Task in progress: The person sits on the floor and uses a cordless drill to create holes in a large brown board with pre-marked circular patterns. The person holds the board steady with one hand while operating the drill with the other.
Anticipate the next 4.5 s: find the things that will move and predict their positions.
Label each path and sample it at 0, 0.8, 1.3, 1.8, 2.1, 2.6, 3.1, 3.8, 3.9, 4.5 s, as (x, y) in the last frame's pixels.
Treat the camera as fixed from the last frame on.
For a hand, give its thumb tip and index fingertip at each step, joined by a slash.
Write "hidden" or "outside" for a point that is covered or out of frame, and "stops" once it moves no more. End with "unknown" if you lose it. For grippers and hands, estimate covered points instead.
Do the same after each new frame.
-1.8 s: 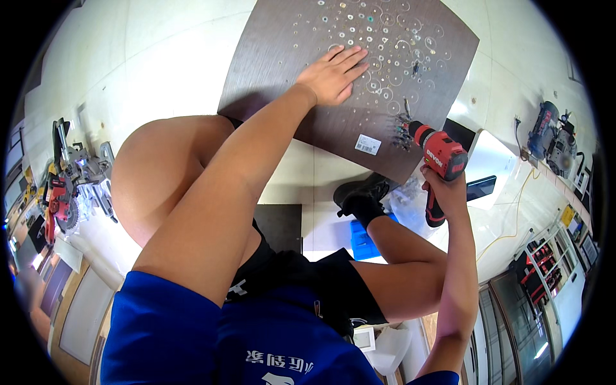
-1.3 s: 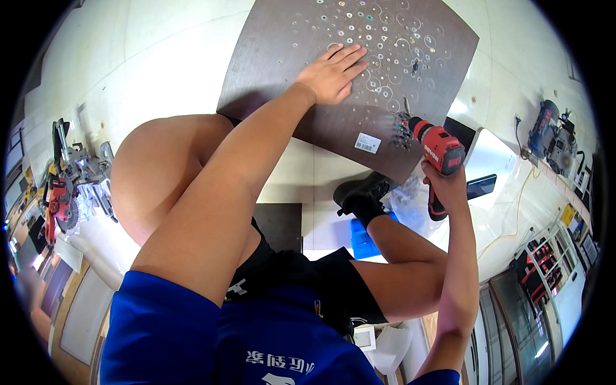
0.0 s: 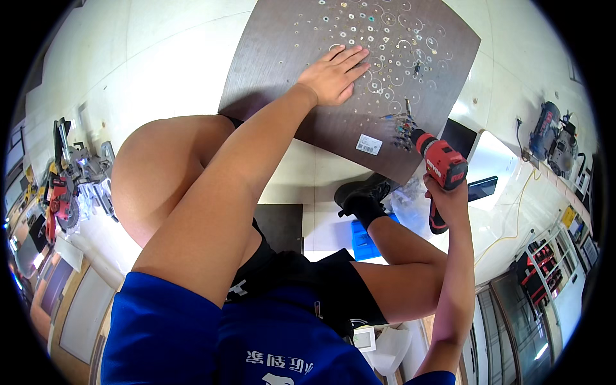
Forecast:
red and black cordless drill: (444, 163) (445, 163) (442, 162) (453, 147) (430, 158) (444, 151) (446, 153) (449, 162) stops
right hand: (429, 178)/(431, 168) (430, 178)/(432, 168) (430, 177)/(431, 168) (436, 166)/(437, 160) (429, 173)/(433, 158) (433, 172)/(435, 161) stops

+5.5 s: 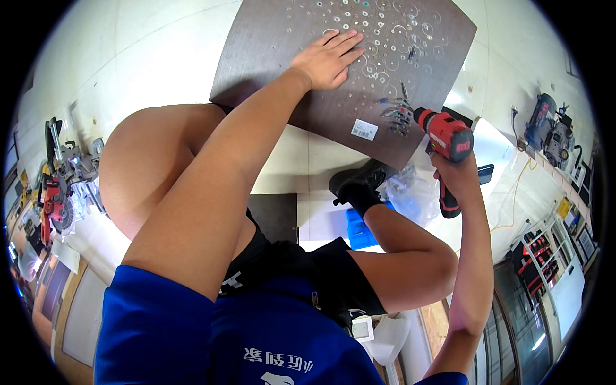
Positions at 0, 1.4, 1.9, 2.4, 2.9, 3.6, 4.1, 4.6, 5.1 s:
red and black cordless drill: (448, 137) (453, 145) (454, 139) (456, 137) (459, 141) (453, 154) (451, 151) stops
right hand: (436, 155)/(439, 147) (436, 161)/(441, 153) (437, 158)/(441, 150) (440, 156)/(443, 147) (442, 158)/(444, 151) (436, 167)/(441, 159) stops

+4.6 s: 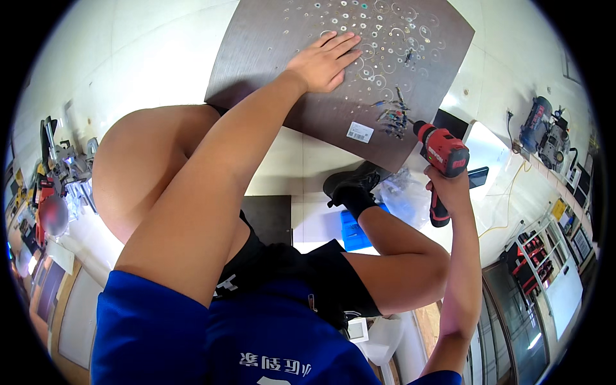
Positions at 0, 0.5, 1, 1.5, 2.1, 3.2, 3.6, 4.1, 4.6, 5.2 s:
red and black cordless drill: (445, 152) (448, 150) (451, 156) (443, 153) (443, 152) (443, 147) (444, 144) (447, 143) (436, 142) (448, 153)

